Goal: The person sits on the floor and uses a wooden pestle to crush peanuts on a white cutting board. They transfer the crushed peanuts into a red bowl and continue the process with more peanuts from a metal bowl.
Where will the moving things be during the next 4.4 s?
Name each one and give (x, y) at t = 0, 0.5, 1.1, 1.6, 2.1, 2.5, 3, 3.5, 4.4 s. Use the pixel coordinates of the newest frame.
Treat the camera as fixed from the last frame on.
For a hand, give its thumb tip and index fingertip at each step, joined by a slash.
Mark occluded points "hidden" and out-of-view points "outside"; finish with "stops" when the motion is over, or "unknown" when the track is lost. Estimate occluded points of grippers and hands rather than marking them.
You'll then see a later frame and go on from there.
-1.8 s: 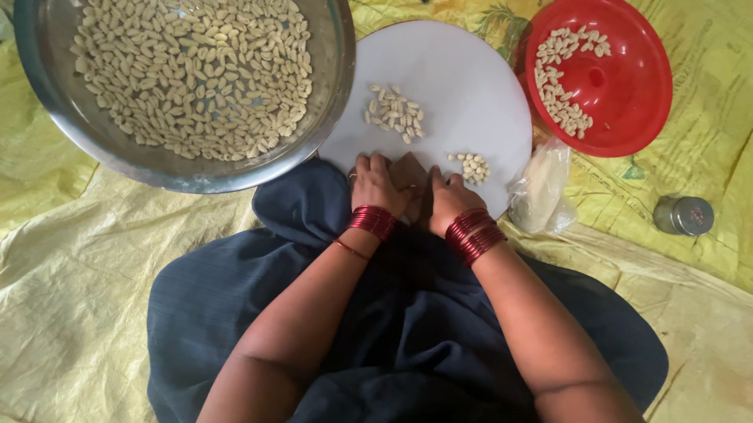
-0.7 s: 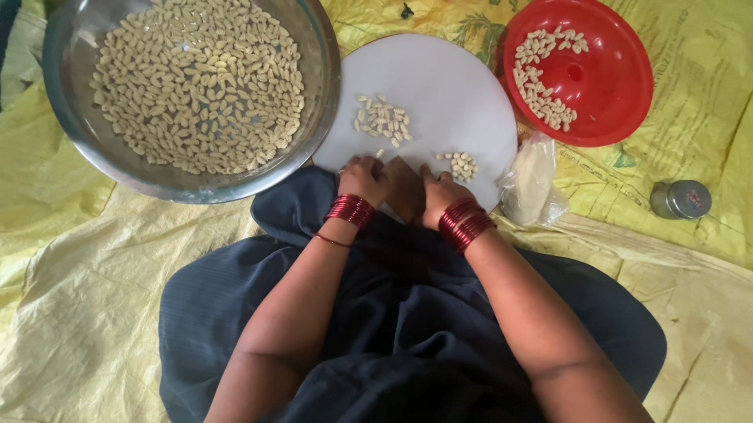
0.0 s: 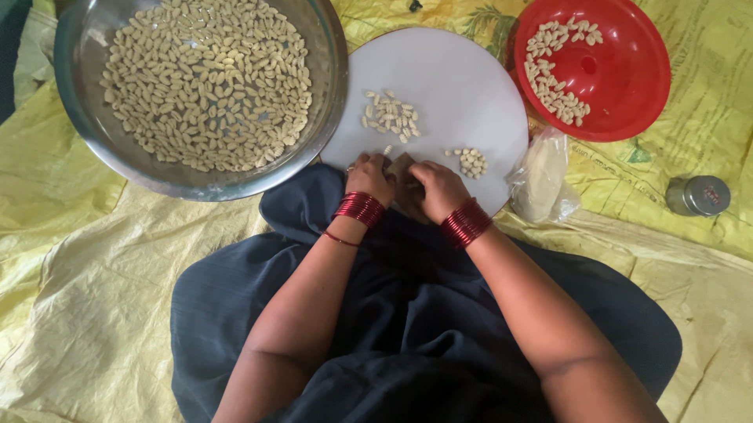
left hand: (391, 175)/(383, 166) (400, 175)/(385, 166) (406, 190)/(385, 164) (408, 192)/(387, 164) (404, 172)/(385, 170) (392, 164)/(381, 167) (398, 173)/(386, 166) (396, 173)/(387, 166) (409, 184)/(385, 168)
right hand: (420, 189)/(411, 174) (435, 180)/(428, 174) (431, 187)/(432, 170) (427, 189)/(430, 171) (430, 191)/(429, 172) (429, 192)/(427, 174) (425, 183)/(422, 174) (416, 190)/(412, 179) (433, 205)/(439, 180)

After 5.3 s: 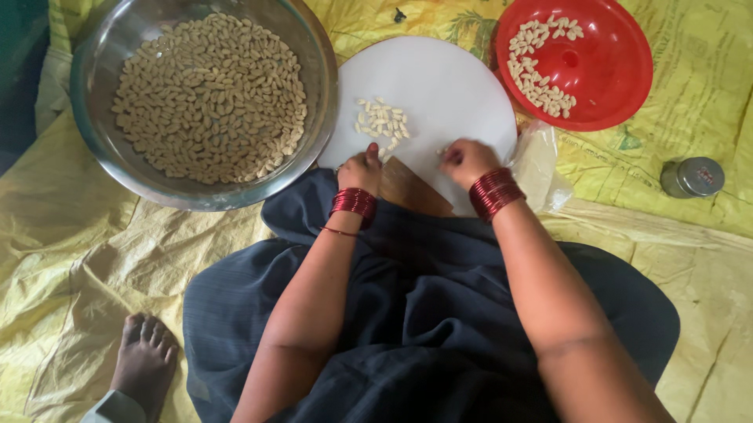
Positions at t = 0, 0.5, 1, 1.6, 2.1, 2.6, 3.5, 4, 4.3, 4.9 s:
ridged wooden paddle: (411, 189) (411, 189) (403, 186) (404, 185) (404, 187) (402, 188) (402, 183) (402, 183) (402, 183) (398, 172)
left hand: (373, 145)/(374, 162) (372, 141)/(377, 163) (397, 164)/(375, 167) (402, 181)/(373, 166) (394, 163)/(373, 169) (376, 144)/(378, 163) (378, 156)/(366, 160) (389, 172)/(369, 164) (392, 165)/(370, 162) (402, 168)/(373, 158)
right hand: (442, 168)/(448, 159) (423, 159)/(424, 155) (421, 203)/(417, 157) (425, 202)/(416, 156) (422, 210)/(416, 158) (417, 218)/(416, 156) (441, 160)/(448, 145) (446, 152)/(443, 150) (414, 160)/(414, 157) (406, 214)/(421, 154)

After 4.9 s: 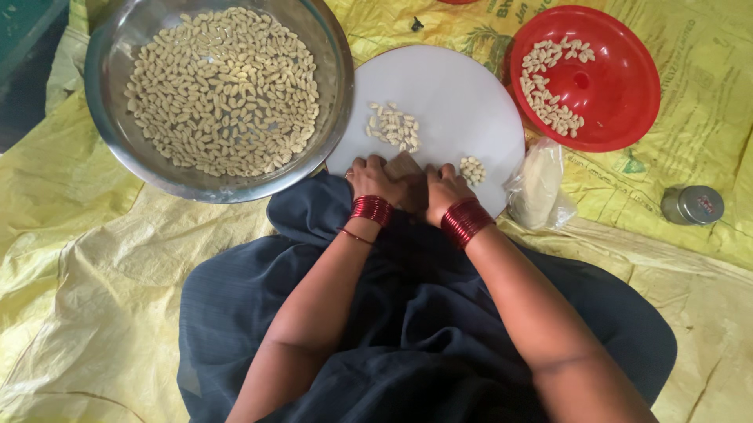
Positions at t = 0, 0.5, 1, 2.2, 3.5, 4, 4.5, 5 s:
left hand: (411, 178)/(383, 166) (411, 176)/(383, 167) (388, 159)/(387, 153) (374, 155)/(377, 149) (406, 190)/(382, 166) (411, 184)/(381, 164) (400, 187)/(378, 166) (391, 177)/(386, 169)
right hand: (413, 222)/(432, 165) (410, 224)/(430, 163) (409, 226)/(427, 165) (448, 174)/(459, 157) (413, 223)/(426, 171) (412, 224)/(427, 173) (414, 226)/(427, 176) (449, 171)/(439, 164)

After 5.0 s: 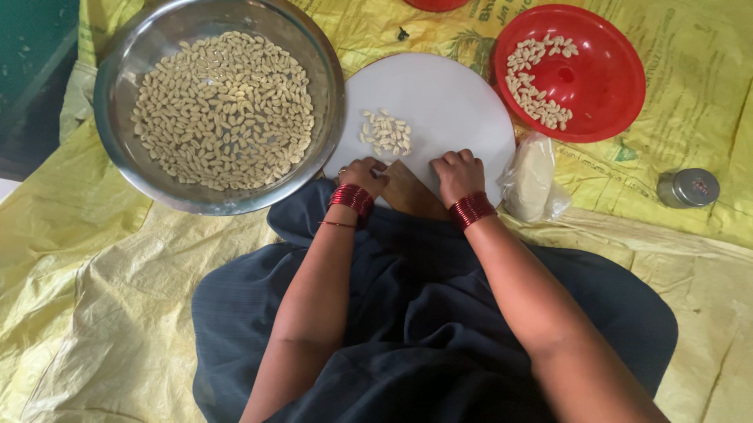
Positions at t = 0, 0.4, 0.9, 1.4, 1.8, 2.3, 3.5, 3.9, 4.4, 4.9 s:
left hand: (387, 179)/(382, 171) (388, 171)/(381, 166) (395, 160)/(374, 167) (401, 187)/(376, 171) (404, 180)/(377, 171) (401, 179)/(375, 171) (374, 162)/(372, 154) stops
right hand: (443, 169)/(433, 163) (404, 194)/(399, 179) (408, 224)/(418, 175) (408, 223)/(417, 173) (408, 223)/(418, 173) (406, 224)/(418, 172) (409, 227)/(415, 179) (457, 190)/(470, 156) (451, 167)/(456, 161) (438, 161)/(437, 156)

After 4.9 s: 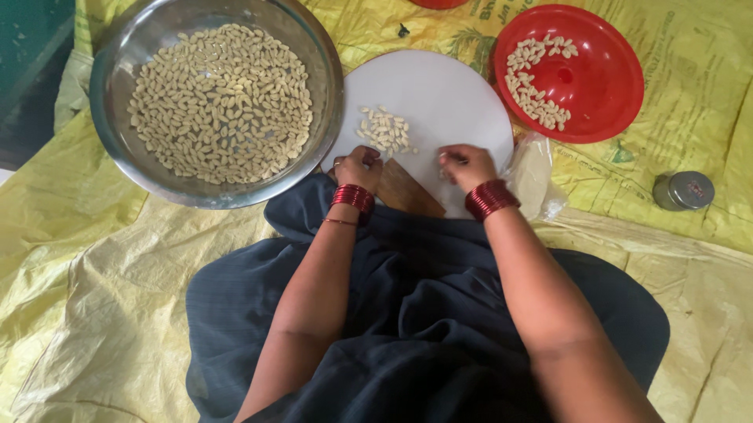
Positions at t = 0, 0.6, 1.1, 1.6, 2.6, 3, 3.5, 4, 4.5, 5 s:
ridged wooden paddle: (407, 190) (401, 186) (400, 184) (399, 187) (399, 186) (402, 187) (401, 186) (399, 184) (400, 184) (394, 182)
left hand: (379, 163)/(376, 158) (398, 193)/(375, 166) (402, 189)/(374, 166) (396, 191)/(375, 172) (400, 181)/(374, 166) (405, 192)/(375, 169) (384, 149)/(373, 158) (372, 149)/(365, 157) (358, 161)/(359, 143) (384, 169)/(368, 164)
right hand: (440, 161)/(439, 155) (416, 201)/(414, 193) (414, 205)/(415, 195) (416, 205)/(414, 196) (414, 216)/(424, 186) (415, 216)/(424, 187) (412, 223)/(425, 188) (419, 206)/(422, 186) (430, 167)/(417, 156) (414, 196)/(405, 191)

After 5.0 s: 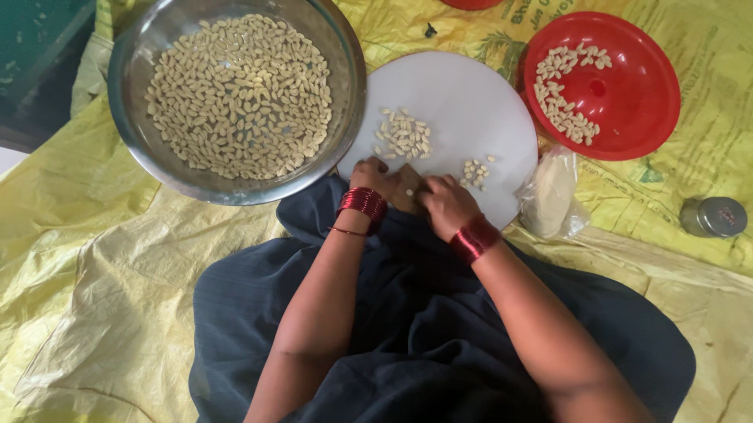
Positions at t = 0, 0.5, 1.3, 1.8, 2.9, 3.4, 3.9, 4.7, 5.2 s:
ridged wooden paddle: (409, 192) (424, 199) (421, 198) (428, 202) (432, 217) stops
small dough piece: (409, 192) (406, 185) (400, 175) hidden hidden hidden hidden hidden hidden
left hand: (399, 176)/(382, 170) (419, 196)/(387, 172) (397, 157)/(386, 163) (380, 147)/(380, 148) (422, 308)/(421, 301) (432, 345)/(435, 332) (463, 366)/(468, 341) (420, 275)/(411, 258) (428, 230)/(411, 210)
right hand: (429, 207)/(421, 202) (422, 253)/(418, 241) (417, 256)/(418, 242) (421, 247)/(422, 242) (480, 207)/(478, 206) (479, 215)/(474, 212) (467, 214)/(468, 209) (443, 208)/(445, 205) (438, 224)/(436, 196)

